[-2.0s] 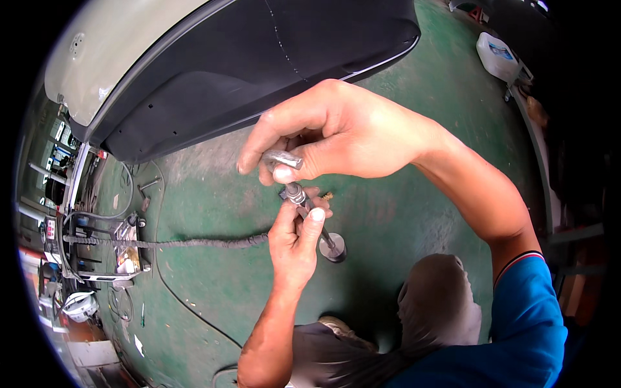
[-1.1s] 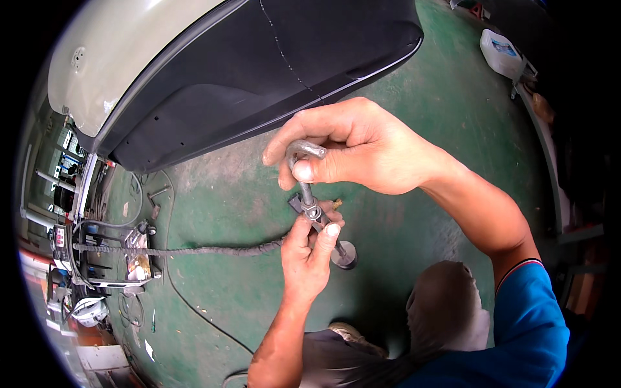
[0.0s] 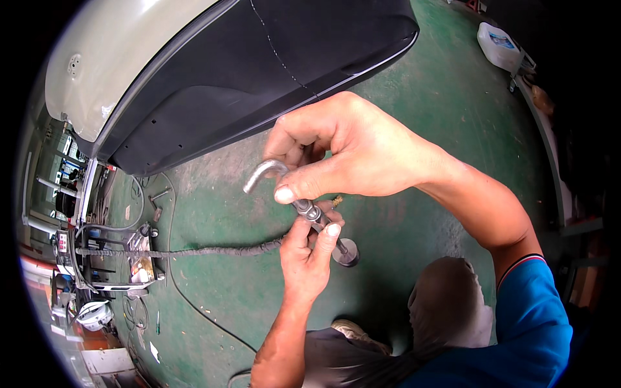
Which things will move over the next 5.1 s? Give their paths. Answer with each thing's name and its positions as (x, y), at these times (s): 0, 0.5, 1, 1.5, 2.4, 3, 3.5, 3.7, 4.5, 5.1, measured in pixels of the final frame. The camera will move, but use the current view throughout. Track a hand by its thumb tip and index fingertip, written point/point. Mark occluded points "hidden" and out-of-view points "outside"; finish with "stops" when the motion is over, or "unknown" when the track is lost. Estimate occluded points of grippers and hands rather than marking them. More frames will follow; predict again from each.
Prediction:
curved metal hook: (277, 167) (286, 164) (286, 165) (278, 169) (280, 177) (288, 166) (279, 184) (289, 184) (327, 186) (311, 205)
slide hammer with cylindrical weight: (328, 233) (328, 232) (329, 232) (330, 233) (332, 235) (331, 233) (330, 232) (329, 233) (340, 215) (332, 231)
right hand: (289, 191)/(280, 176) (303, 196)/(303, 184) (304, 195)/(308, 188) (301, 198)/(312, 180) (300, 209)/(296, 189) (304, 206)/(300, 199) (276, 196)/(278, 181) (290, 200)/(303, 176) (307, 179)/(316, 160) (316, 176)/(364, 157)

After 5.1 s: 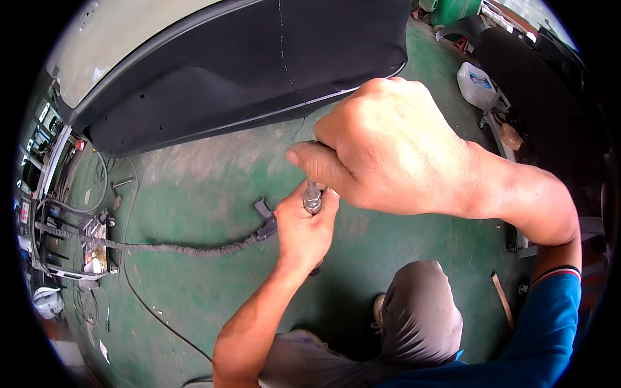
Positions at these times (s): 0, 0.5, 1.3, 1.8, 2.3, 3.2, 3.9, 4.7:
curved metal hook: (313, 185) (301, 199) (322, 200) (275, 184) (266, 134) (274, 177) (272, 182) (265, 167)
slide hammer with cylindrical weight: (312, 225) (305, 236) (315, 240) (314, 244) (301, 225) (297, 226) (295, 229) (304, 238)
left hand: (338, 191)/(339, 185) (326, 205)/(326, 212) (349, 225)/(351, 221) (333, 243)/(337, 236) (299, 181)/(301, 187) (303, 188)/(310, 190) (299, 189)/(305, 190) (318, 232)/(326, 228)
right hand: (323, 159)/(367, 149) (260, 180)/(286, 166) (299, 203)/(310, 207) (281, 230)/(277, 235) (250, 151)/(283, 151) (249, 144)/(268, 144) (246, 156)/(246, 149) (267, 207)/(260, 197)

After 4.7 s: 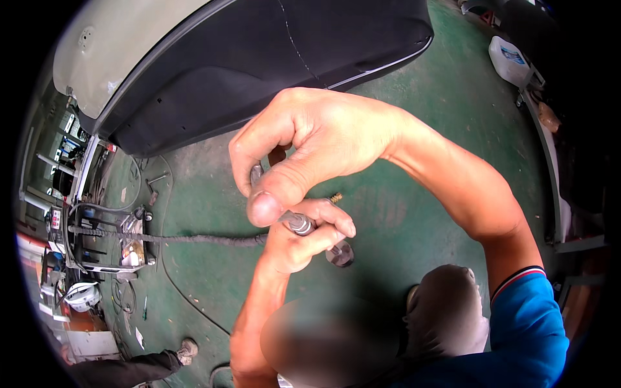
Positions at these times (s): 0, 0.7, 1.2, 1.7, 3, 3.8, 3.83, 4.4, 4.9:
curved metal hook: (257, 175) (262, 179) (266, 183) (242, 151) hidden (252, 142) (253, 143) (250, 152) (234, 153)
slide hammer with cylindrical weight: (322, 240) (313, 224) (310, 226) (314, 229) (317, 229) (309, 225) (310, 223) (316, 223) (314, 227)
left hand: (338, 232)/(346, 228) (315, 193)/(322, 189) (317, 194)/(326, 189) (321, 196)/(326, 196) (302, 172)/(293, 157) (309, 190)/(312, 193) (309, 187)/(312, 190) (317, 189)/(319, 188) (306, 181)/(308, 174)
right hand: (255, 224)/(260, 205) (234, 168)/(246, 175) (208, 174)/(215, 184) (217, 190)/(240, 165) (222, 156)/(272, 145) (228, 168)/(238, 162) (231, 165)/(241, 158) (221, 190)/(255, 174) (220, 164)/(269, 153)

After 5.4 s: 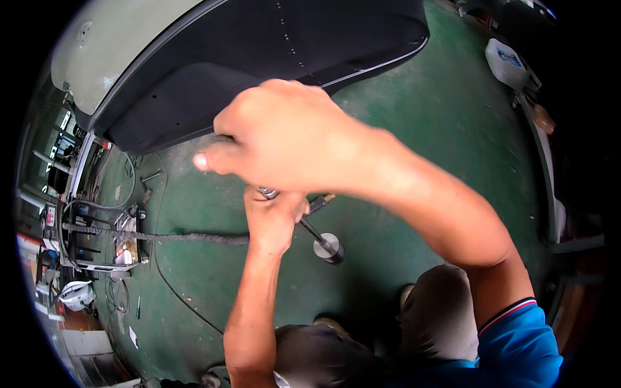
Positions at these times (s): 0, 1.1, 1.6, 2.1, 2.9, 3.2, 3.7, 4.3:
curved metal hook: (225, 141) (252, 185) (262, 185) (220, 157) (238, 156) (247, 159) (223, 166) (209, 160)
left hand: (301, 188)/(301, 180) (305, 204)/(310, 199) (304, 190)/(307, 188) (300, 196)/(303, 188) (305, 193)/(302, 179) (297, 195)/(298, 183) (287, 192)/(290, 186) (265, 172)/(273, 174)
right hand: (214, 158)/(253, 146) (229, 161)/(228, 170) (208, 182)/(226, 183) (204, 177)/(210, 163) (207, 185)/(229, 178) (206, 200)/(230, 206) (195, 187)/(226, 174) (197, 170)/(223, 148)

